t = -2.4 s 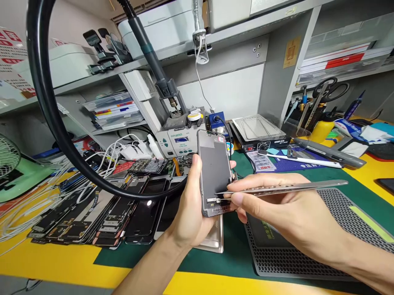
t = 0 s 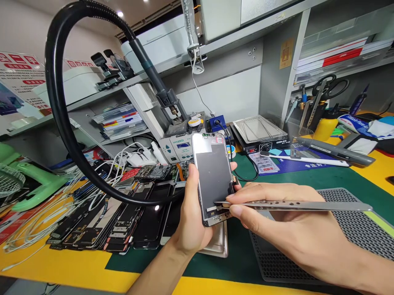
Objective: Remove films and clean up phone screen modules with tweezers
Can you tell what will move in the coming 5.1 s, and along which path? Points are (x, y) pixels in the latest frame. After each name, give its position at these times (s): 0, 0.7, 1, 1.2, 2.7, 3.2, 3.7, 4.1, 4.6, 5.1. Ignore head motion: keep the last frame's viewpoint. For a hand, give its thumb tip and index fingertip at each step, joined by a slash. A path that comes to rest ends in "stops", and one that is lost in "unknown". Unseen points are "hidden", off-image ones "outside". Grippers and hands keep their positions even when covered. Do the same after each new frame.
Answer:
metal tweezers: (292, 206) (290, 204) (290, 202) (292, 203) (280, 189) (279, 185) (277, 183) (276, 183) stops
right hand: (233, 207)/(226, 207) (232, 206)/(225, 206) (233, 205)/(226, 205) (232, 205)/(226, 205) (229, 198)/(234, 204) (228, 194)/(235, 201) (229, 195)/(236, 203) (231, 196)/(236, 201) (232, 198)/(234, 202) (231, 194)/(236, 202)

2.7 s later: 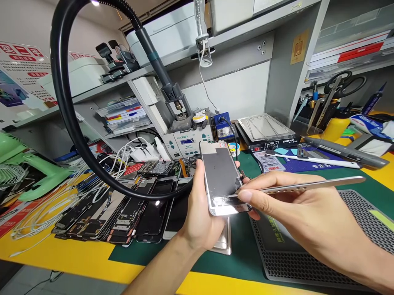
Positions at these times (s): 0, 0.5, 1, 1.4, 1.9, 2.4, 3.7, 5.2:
metal tweezers: (295, 188) (294, 184) (292, 182) (290, 181) (289, 181) (289, 179) (287, 179) (283, 177)

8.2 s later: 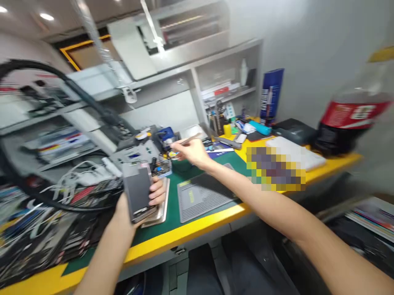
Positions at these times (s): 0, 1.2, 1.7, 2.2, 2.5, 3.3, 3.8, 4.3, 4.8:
phone screen module: (139, 192) (157, 180) (163, 166) (164, 169) (165, 169) (163, 167) (150, 157) (147, 160) (147, 161)
metal tweezers: (187, 140) (179, 143) (187, 136) (186, 137) (187, 138) (185, 139) (178, 151) (173, 152) (176, 152)
left hand: (150, 169)/(159, 169) (161, 165)/(173, 173) (160, 166)/(165, 161) (173, 173)/(170, 170) (173, 173)/(172, 169) (172, 172)/(172, 172) (162, 162)/(162, 163) (159, 165)/(159, 166) (158, 166)/(158, 168)
right hand: (170, 145)/(171, 146) (166, 151)/(171, 158) (172, 146)/(184, 150) (171, 148)/(184, 152) (170, 148)/(183, 151) (167, 145)/(185, 150) (164, 161)/(171, 165) (157, 164)/(168, 170) (158, 163)/(166, 169)

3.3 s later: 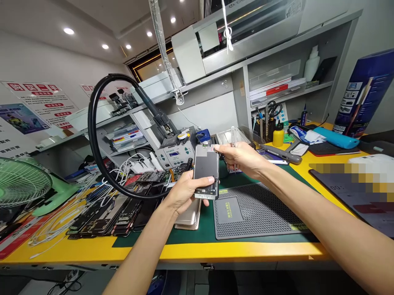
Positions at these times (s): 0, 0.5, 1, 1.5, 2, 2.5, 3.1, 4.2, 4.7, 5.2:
phone screen module: (206, 171) (193, 158) (191, 161) stops
metal tweezers: (233, 143) (224, 155) (219, 157) stops
left hand: (216, 179)/(214, 177) (205, 166)/(204, 166) (203, 168)/(201, 169) (202, 169)/(200, 171) stops
right hand: (214, 148)/(231, 155) (208, 164)/(213, 170) (201, 166)/(211, 174) (201, 166)/(207, 174) (201, 167)/(206, 174) (202, 168)/(207, 175) (202, 169)/(206, 175) (201, 171)/(205, 175) (199, 172)/(204, 175) (202, 171)/(205, 176)

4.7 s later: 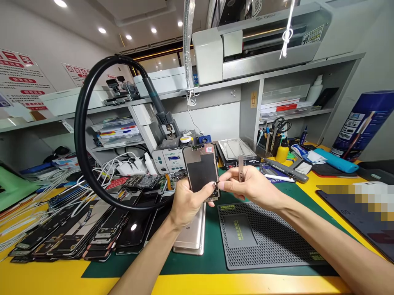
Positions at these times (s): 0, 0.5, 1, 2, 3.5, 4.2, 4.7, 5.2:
right hand: (217, 186)/(219, 189) (219, 185)/(220, 190) (218, 187)/(220, 191) (217, 184)/(220, 191) (217, 184)/(226, 194) (216, 184)/(219, 192) (220, 184)/(240, 189) (217, 188)/(219, 184)

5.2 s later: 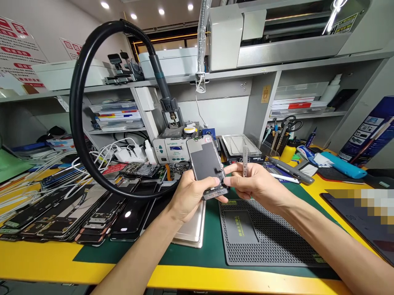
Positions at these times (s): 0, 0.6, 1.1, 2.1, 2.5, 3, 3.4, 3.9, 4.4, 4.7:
phone screen module: (207, 166) (208, 165) (207, 165) (217, 139) (218, 139) (221, 138) (222, 139) (212, 149) (206, 153) (205, 155)
metal tweezers: (245, 164) (244, 168) (242, 169) (251, 166) (253, 168) (255, 165) (255, 166) (254, 167) stops
left hand: (224, 180)/(227, 175) (224, 177)/(224, 181) (215, 167)/(220, 175) (172, 160)/(170, 173) unknown
right hand: (224, 181)/(226, 178) (220, 175)/(228, 183) (218, 174)/(227, 180) (226, 168)/(248, 180) (229, 169)/(250, 181) (231, 168)/(252, 180) (232, 168)/(251, 177) (231, 176)/(249, 183) (228, 175)/(249, 187) (228, 172)/(244, 187)

